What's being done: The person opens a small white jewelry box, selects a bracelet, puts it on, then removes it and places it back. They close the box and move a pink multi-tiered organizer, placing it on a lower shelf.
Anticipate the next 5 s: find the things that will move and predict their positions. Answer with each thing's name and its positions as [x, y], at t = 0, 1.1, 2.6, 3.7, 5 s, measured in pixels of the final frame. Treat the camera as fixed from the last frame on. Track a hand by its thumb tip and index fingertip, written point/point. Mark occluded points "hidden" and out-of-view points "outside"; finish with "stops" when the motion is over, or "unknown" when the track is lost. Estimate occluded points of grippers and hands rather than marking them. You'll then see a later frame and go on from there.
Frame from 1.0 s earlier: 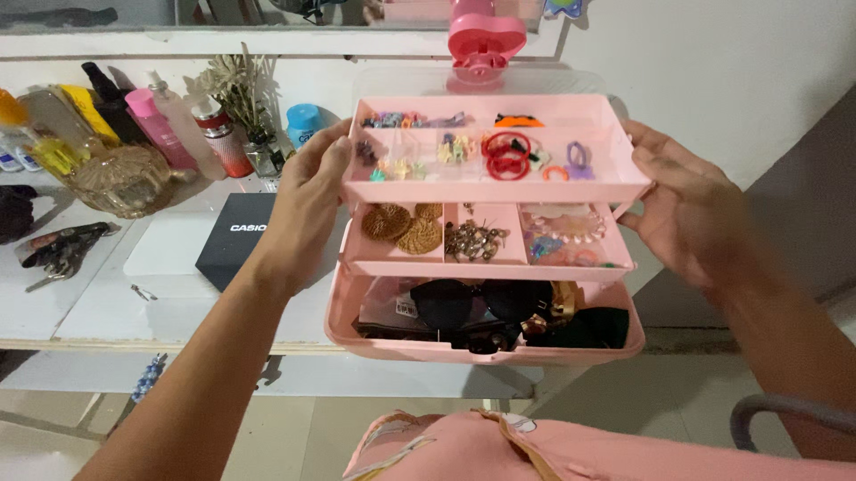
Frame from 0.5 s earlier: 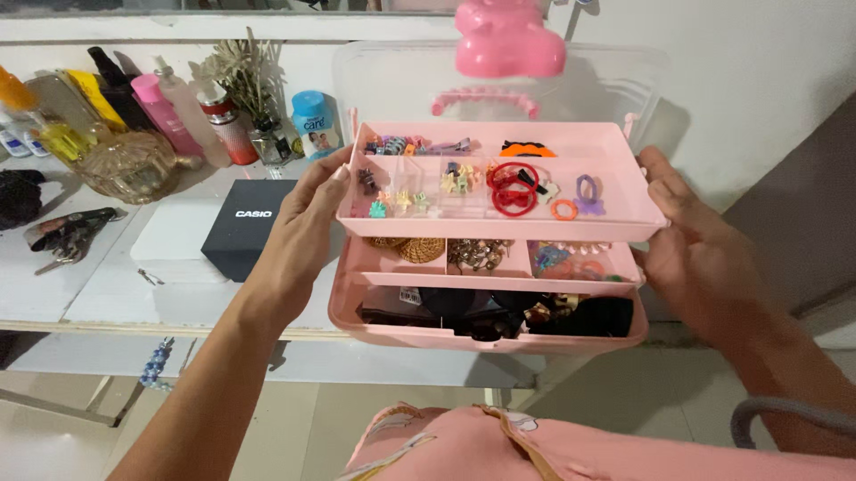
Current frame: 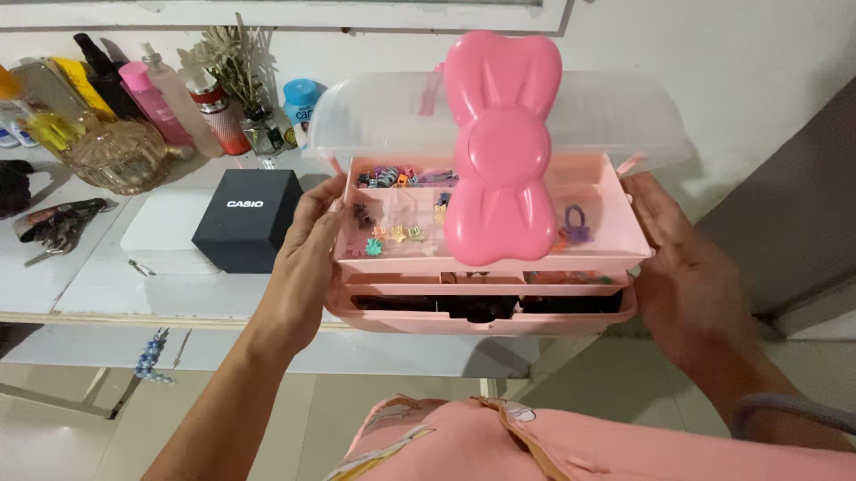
pink multi-tiered organizer box: [484, 220] [466, 234] [489, 229] [427, 401] [433, 338]
left hand: [333, 206]/[344, 182] [350, 197]/[331, 164] [366, 207]/[374, 201] [304, 411]/[296, 378] [379, 327]/[372, 312]
right hand: [664, 211]/[625, 179] [594, 234]/[594, 239] [647, 218]/[622, 229] [560, 414]/[554, 400] [505, 356]/[493, 345]

